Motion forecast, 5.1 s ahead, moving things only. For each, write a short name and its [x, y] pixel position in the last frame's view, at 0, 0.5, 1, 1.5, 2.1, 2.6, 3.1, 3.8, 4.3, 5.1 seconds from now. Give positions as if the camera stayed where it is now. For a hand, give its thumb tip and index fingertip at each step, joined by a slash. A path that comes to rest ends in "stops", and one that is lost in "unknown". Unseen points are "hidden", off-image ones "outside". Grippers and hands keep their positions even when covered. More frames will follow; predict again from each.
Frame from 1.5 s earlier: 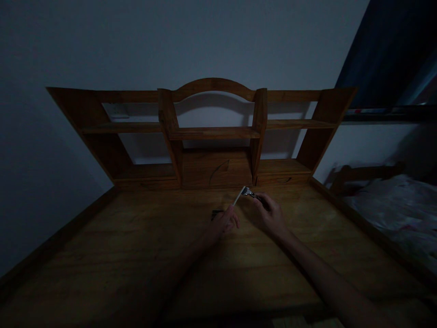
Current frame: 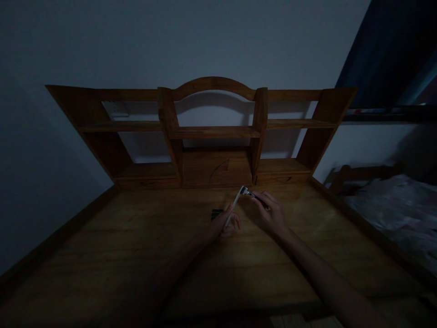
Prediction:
left hand: [232, 206]/[240, 226] [232, 206]/[240, 225] [231, 206]/[238, 226] [232, 205]/[237, 226] [232, 206]/[239, 227] [231, 205]/[238, 226] [231, 206]/[234, 224] [231, 205]/[233, 214] [230, 206]/[231, 220] [230, 205]/[232, 219]

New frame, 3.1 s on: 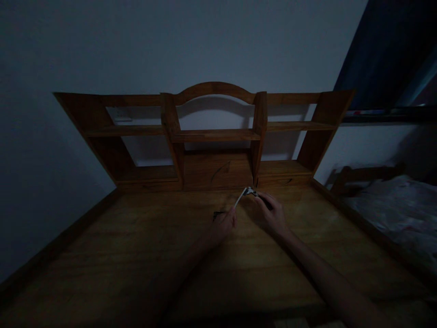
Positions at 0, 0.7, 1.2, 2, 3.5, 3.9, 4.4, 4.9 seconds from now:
left hand: [232, 208]/[235, 226] [232, 208]/[235, 216] [232, 208]/[232, 222] [231, 208]/[233, 221] [229, 207]/[232, 220] [230, 207]/[231, 222] stops

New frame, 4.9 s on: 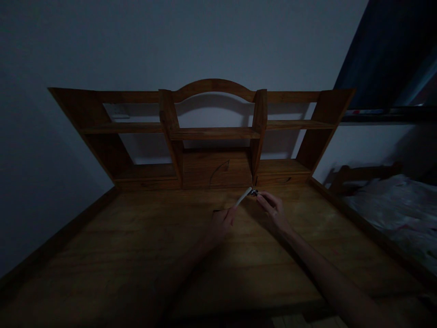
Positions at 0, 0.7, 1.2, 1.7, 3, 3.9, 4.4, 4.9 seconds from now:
black and silver razor handle: [264, 198] [264, 197] [264, 198] [263, 199] [258, 207] [259, 205] [257, 208] [259, 210]
left hand: [231, 206]/[231, 222] [230, 206]/[230, 221] [229, 204]/[229, 219] [229, 204]/[230, 219] [229, 204]/[232, 211] [232, 206]/[232, 209] [232, 207]/[232, 207] [232, 206]/[231, 205]
right hand: [259, 198]/[255, 196] [259, 198]/[255, 196] [259, 198]/[255, 196] [260, 196]/[254, 197] [256, 200]/[254, 205] [258, 198]/[255, 203] [255, 200]/[250, 201] [255, 201]/[250, 202]

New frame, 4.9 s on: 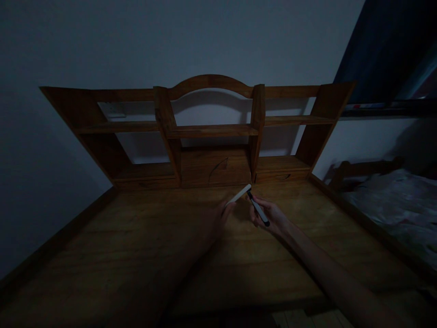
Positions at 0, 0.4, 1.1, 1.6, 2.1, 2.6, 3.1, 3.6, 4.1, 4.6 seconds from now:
white toothbrush: [234, 200] [238, 201] [228, 197] [230, 196] [227, 194] [226, 193] [231, 197] [229, 196] [233, 198] [233, 199]
left hand: [231, 204]/[230, 203] [233, 205]/[234, 203] [227, 203]/[229, 204] [229, 203]/[231, 204] [226, 199]/[229, 210] [226, 200]/[228, 212] [229, 201]/[231, 209] [228, 201]/[230, 209] [231, 203]/[233, 204] [232, 204]/[234, 204]

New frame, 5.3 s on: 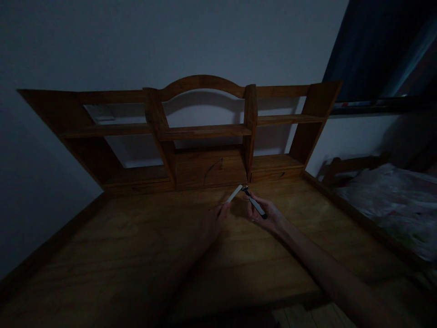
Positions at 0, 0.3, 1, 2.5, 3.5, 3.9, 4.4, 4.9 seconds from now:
black and silver razor handle: [255, 203] [254, 203] [252, 205] [246, 215] [248, 211] [252, 210] [256, 205] [255, 206]
right hand: [251, 194]/[246, 200] [250, 195]/[246, 201] [249, 197]/[244, 202] [242, 203]/[241, 209] [244, 201]/[243, 207] [247, 199]/[246, 206] [251, 195]/[249, 203] [250, 196]/[248, 205]

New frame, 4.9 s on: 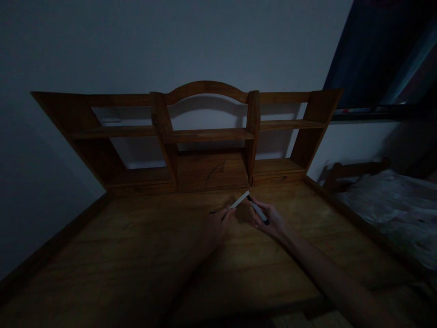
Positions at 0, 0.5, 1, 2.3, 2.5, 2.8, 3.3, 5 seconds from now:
white toothbrush: [234, 205] [232, 202] [232, 202] [233, 203] [229, 201] [232, 205] [226, 200] [234, 206]
black and silver razor handle: [257, 210] [255, 202] [258, 200] [257, 201] [257, 201] [257, 201] [257, 201] [255, 210]
left hand: [232, 209]/[233, 217] [228, 208]/[231, 220] [228, 208]/[230, 221] [227, 208]/[231, 222] [225, 206]/[229, 221] [227, 207]/[228, 223] [223, 206]/[226, 220] [232, 207]/[227, 224]
right hand: [252, 200]/[251, 208] [247, 203]/[246, 203] [251, 200]/[248, 198] [249, 202]/[247, 200] [249, 202]/[247, 199] [249, 202]/[247, 200] [249, 201]/[247, 200] [251, 205]/[257, 210]

